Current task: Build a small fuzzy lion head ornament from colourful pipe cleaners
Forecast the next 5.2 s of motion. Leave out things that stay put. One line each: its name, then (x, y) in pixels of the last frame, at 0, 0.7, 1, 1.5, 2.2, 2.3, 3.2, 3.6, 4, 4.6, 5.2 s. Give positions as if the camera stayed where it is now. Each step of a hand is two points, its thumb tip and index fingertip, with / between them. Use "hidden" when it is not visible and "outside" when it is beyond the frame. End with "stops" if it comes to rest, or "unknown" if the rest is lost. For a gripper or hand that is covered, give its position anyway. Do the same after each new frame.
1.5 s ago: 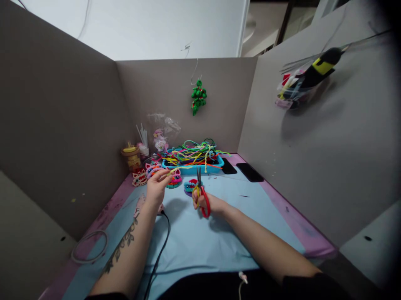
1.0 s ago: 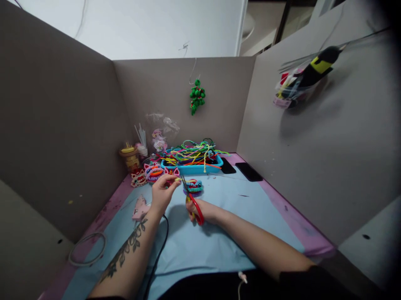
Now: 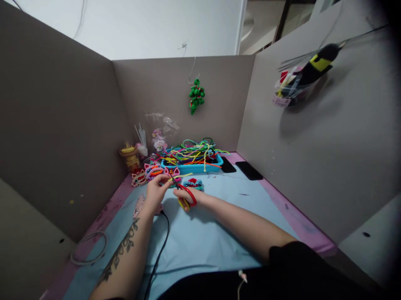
red and yellow scissors: (192, 190) (189, 178) (220, 187) (227, 191) stops
pale yellow pipe cleaner length: (184, 176) (178, 189) stops
small yellow pipe cleaner ball: (170, 179) (161, 175) (172, 179) (188, 187) (193, 190) stops
left hand: (174, 182)/(171, 180) (162, 175)/(162, 172) (172, 178)/(172, 176) (189, 187)/(189, 186) (193, 190)/(193, 192) (194, 191)/(194, 192) (195, 191)/(196, 194) (195, 192)/(195, 195) (195, 192)/(196, 197) (195, 192)/(196, 194) (191, 187)/(194, 190)

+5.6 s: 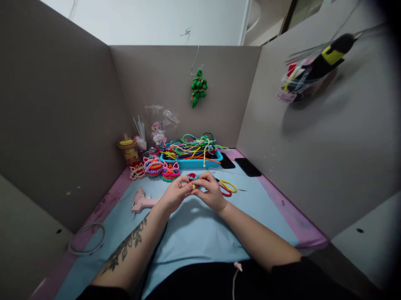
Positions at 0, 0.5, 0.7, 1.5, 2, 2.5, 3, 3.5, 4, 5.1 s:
pale yellow pipe cleaner length: hidden hidden (178, 183) (177, 174) (200, 181) (194, 184) (197, 186) (213, 167) (219, 168) (205, 180)
small yellow pipe cleaner ball: (194, 187) (192, 186) (189, 198) (188, 200) (188, 200) (188, 200) (188, 200) (188, 200) (188, 200) hidden
left hand: (192, 185)/(189, 182) (180, 177)/(179, 173) (164, 177)/(165, 177) (172, 178)/(173, 179) (188, 187)/(191, 188) (192, 185)/(193, 184) (192, 186)/(192, 190) (208, 165)/(212, 168) (213, 164)/(213, 168) (210, 168)/(208, 176)
right hand: (193, 191)/(192, 184) (192, 188)/(191, 187) (189, 199)/(188, 197) (203, 177)/(200, 176) (206, 175)/(202, 173) (198, 185)/(192, 182) (200, 184)/(199, 186) (217, 166)/(213, 165) (216, 165)/(214, 165) (209, 171)/(211, 172)

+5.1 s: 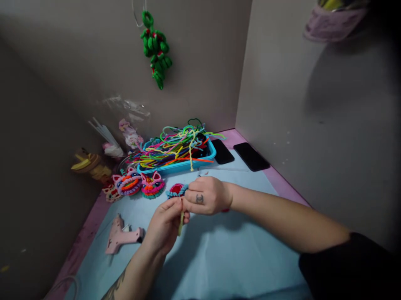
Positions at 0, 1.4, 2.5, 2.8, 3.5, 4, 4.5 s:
pale yellow pipe cleaner length: (182, 218) (176, 244) (182, 239) (180, 239) (178, 237) (181, 240) (179, 241)
left hand: (185, 200)/(186, 209) (173, 254)/(178, 243) (181, 246)/(184, 235) (178, 249)/(182, 237) (175, 243)/(179, 236) stops
right hand: (185, 207)/(189, 204) (179, 247)/(178, 245) (185, 239)/(184, 240) (183, 242)/(181, 238) (182, 240)/(179, 240) (184, 241)/(182, 242) (184, 244)/(180, 246)

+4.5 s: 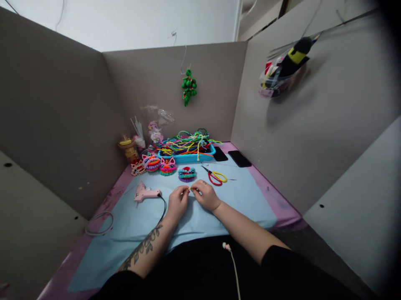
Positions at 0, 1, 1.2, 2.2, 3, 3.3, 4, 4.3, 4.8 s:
pale yellow pipe cleaner length: (190, 189) (192, 186) (189, 184) (188, 183) (189, 179) (188, 181) stops
left hand: (188, 191)/(190, 190) (191, 186)/(191, 190) (188, 183)/(190, 186) (189, 184)/(189, 182) (186, 180)/(186, 180) (188, 181)/(187, 181) (188, 184)/(190, 182) (188, 184)/(190, 184) (188, 181)/(187, 185)
right hand: (193, 189)/(191, 191) (194, 185)/(193, 188) (191, 181)/(190, 184) (189, 184)/(191, 183) (191, 178)/(192, 179) (191, 182)/(188, 182) stops

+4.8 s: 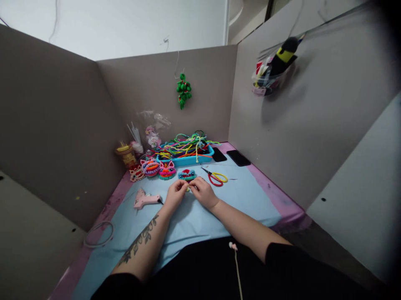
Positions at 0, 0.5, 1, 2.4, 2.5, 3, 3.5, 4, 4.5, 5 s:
left hand: (188, 184)/(188, 188) (191, 188)/(193, 185) (189, 190)/(191, 187) (189, 190)/(188, 192) (189, 192)/(188, 194) (189, 194)/(186, 198) (188, 191)/(188, 195) (186, 185)/(186, 189) stops
right hand: (191, 187)/(189, 188) (194, 183)/(192, 186) (192, 186)/(190, 187) (191, 190)/(188, 188) (191, 191)/(186, 189) (189, 195)/(186, 192) (189, 191)/(188, 190) (190, 188)/(190, 188) stops

